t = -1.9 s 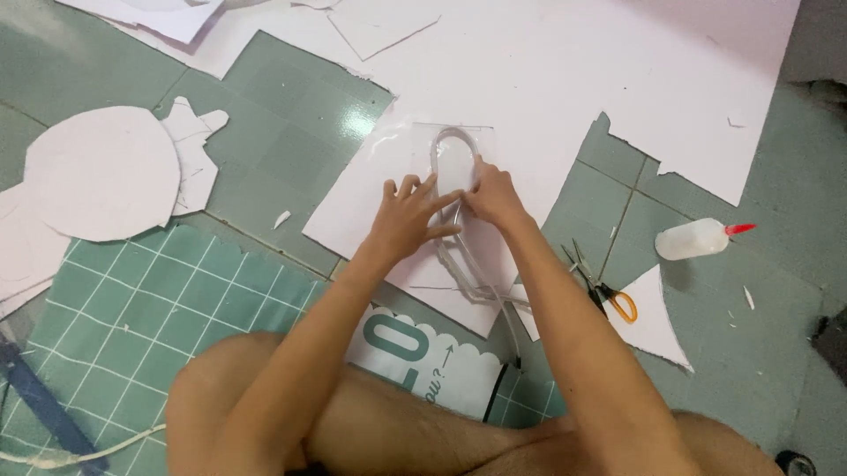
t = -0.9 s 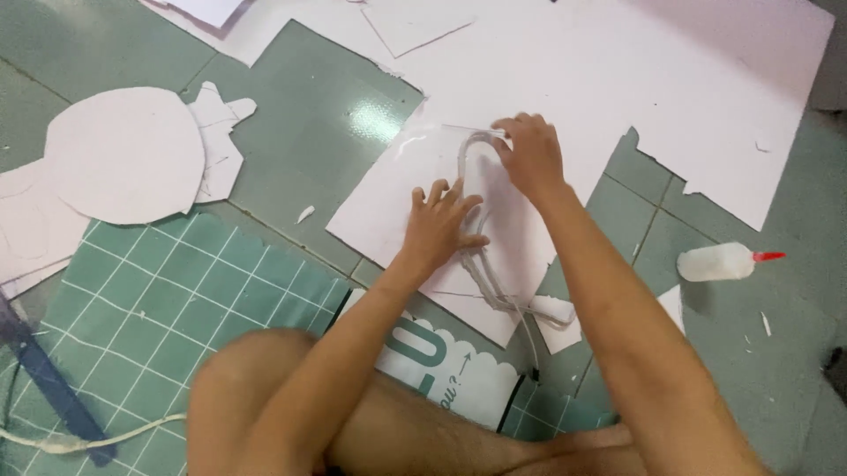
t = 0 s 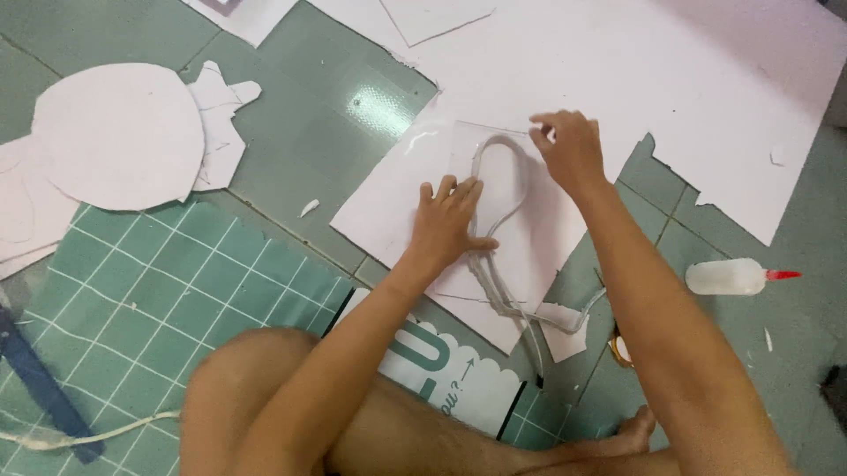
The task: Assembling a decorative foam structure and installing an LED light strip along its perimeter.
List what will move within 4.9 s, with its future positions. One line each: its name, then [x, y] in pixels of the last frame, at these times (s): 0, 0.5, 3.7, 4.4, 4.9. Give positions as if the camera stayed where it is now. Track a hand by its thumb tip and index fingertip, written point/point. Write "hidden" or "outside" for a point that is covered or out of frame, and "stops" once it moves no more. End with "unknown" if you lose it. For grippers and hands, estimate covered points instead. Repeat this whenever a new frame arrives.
white flexible LED strip: [494, 227] [495, 227] [515, 223] stops
left hand: [495, 244]/[479, 184] [497, 246]/[478, 182] [464, 365]/[484, 326] [439, 355]/[451, 314] [478, 357]/[485, 315]
right hand: [533, 132]/[530, 124] [526, 175]/[526, 160] [512, 362]/[492, 313] [511, 371]/[476, 337] [511, 372]/[477, 346]

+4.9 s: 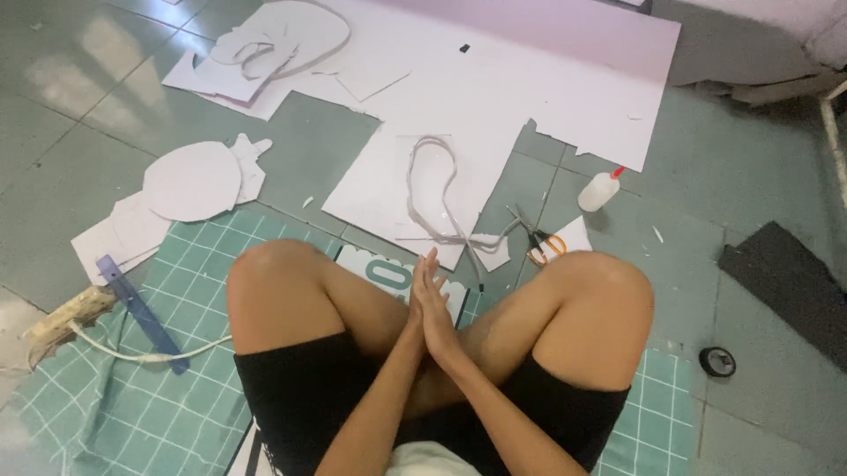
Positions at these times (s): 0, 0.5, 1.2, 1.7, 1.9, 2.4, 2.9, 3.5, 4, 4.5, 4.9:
white flexible LED strip: [442, 201] [442, 201] [442, 201] [442, 201] [442, 201] [431, 181] [432, 181] [431, 183] [430, 184] [443, 182] [441, 182]
left hand: [420, 268]/[431, 253] [471, 309]/[445, 271] [460, 282]/[451, 268] [431, 267]/[433, 240] [443, 262]/[436, 242] [444, 260]/[441, 247] [409, 205]/[400, 208] [410, 204]/[398, 195] [426, 212]/[412, 194] [452, 229]/[454, 222] [443, 228]/[446, 227]
right hand: [454, 285]/[426, 271] [467, 264]/[437, 253] [414, 325]/[437, 304] [427, 291]/[438, 280] [431, 274]/[435, 269] [456, 204]/[461, 202] [455, 217]/[458, 218] [453, 222]/[453, 218] [449, 222]/[447, 208] [477, 214]/[474, 205] [469, 214]/[466, 206]

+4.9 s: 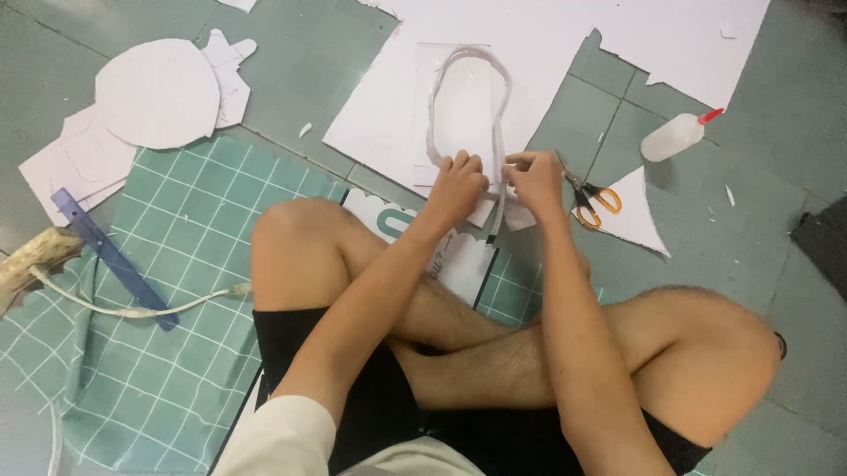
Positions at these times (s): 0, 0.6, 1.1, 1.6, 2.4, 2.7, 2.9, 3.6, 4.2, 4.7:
white flexible LED strip: [482, 132] [470, 134] [471, 135] [471, 133] [479, 138] [478, 143] [477, 142] [465, 139] stops
left hand: [477, 189]/[482, 188] [450, 176]/[449, 156] [477, 199]/[458, 143] [471, 205]/[467, 150] [490, 202]/[479, 165] [491, 205]/[479, 165] [489, 203]/[477, 165] [489, 206]/[476, 166] [416, 141]/[400, 126] [416, 131]/[418, 127]
right hand: [512, 173]/[508, 163] [478, 179]/[478, 167] [478, 178]/[478, 178] [479, 177]/[476, 181] [499, 146]/[498, 145] [511, 90]/[518, 87] [513, 89]/[516, 87] [486, 77]/[486, 71] [485, 78]/[489, 77] [477, 80]/[481, 81]

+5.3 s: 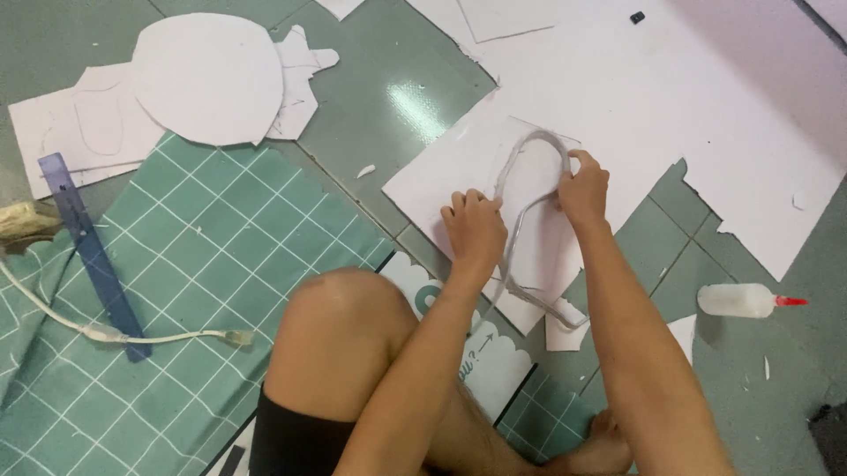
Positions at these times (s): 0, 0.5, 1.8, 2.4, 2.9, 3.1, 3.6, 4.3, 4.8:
left hand: [494, 208]/[495, 211] [519, 224]/[500, 208] [517, 226]/[505, 206] [516, 225]/[504, 205] [515, 229]/[502, 209] [516, 229]/[501, 209] [517, 225]/[502, 205] [518, 224]/[504, 205] [522, 235]/[503, 204]
right hand: [564, 182]/[564, 161] [563, 179]/[569, 161] [522, 144]/[552, 129] [535, 139]/[551, 137] [571, 142]/[572, 144] [580, 167]/[579, 161] [570, 176]/[567, 173] [538, 210]/[570, 186] [532, 203]/[565, 189]

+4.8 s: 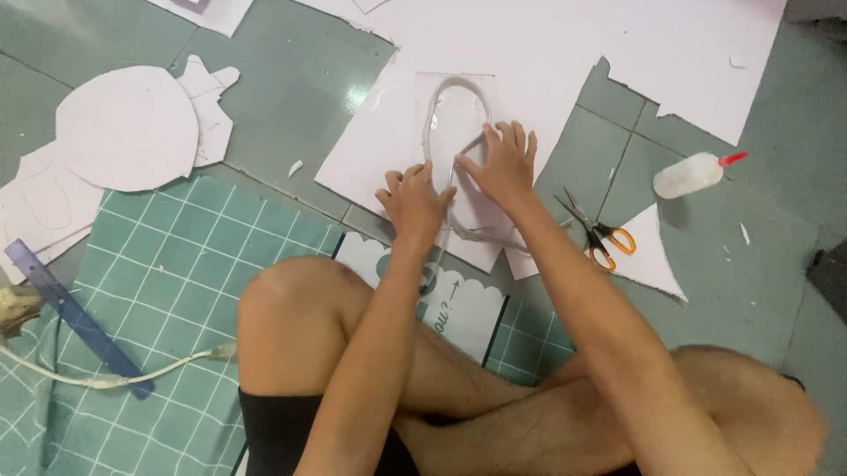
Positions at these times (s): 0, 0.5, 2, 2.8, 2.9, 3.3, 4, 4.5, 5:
left hand: [454, 190]/[429, 167] [454, 186]/[432, 168] [471, 218]/[471, 190] [473, 225]/[472, 202] stops
right hand: [454, 156]/[486, 132] [435, 245]/[460, 247] [503, 212]/[505, 218] [517, 208]/[510, 206] [537, 191]/[536, 186] [526, 220]/[523, 215] [525, 203]/[523, 203] [518, 210]/[515, 206] [517, 209]/[515, 208]

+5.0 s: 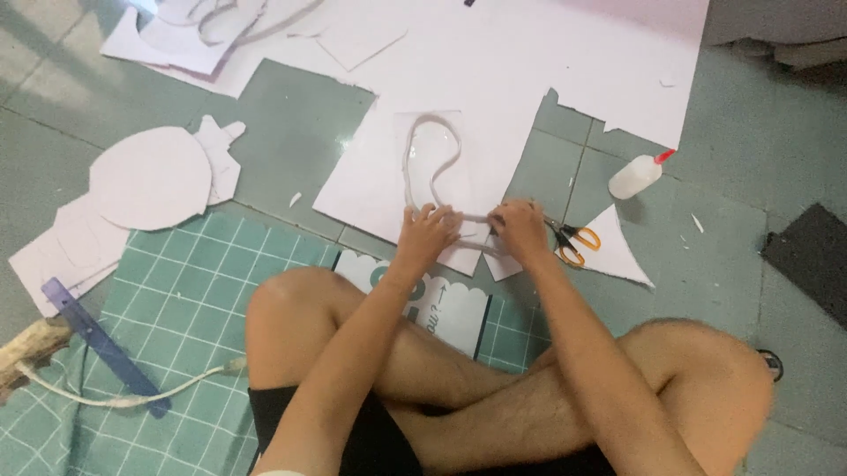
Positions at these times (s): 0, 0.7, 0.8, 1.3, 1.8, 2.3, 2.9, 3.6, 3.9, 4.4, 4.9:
right hand: [492, 218]/[490, 218] [492, 217]/[488, 218] [492, 217]/[489, 217] [490, 217]/[488, 215] [464, 242]/[468, 216] [471, 244]/[475, 232] [484, 227]/[483, 226] [478, 234]/[477, 229] [464, 231]/[463, 220] stops

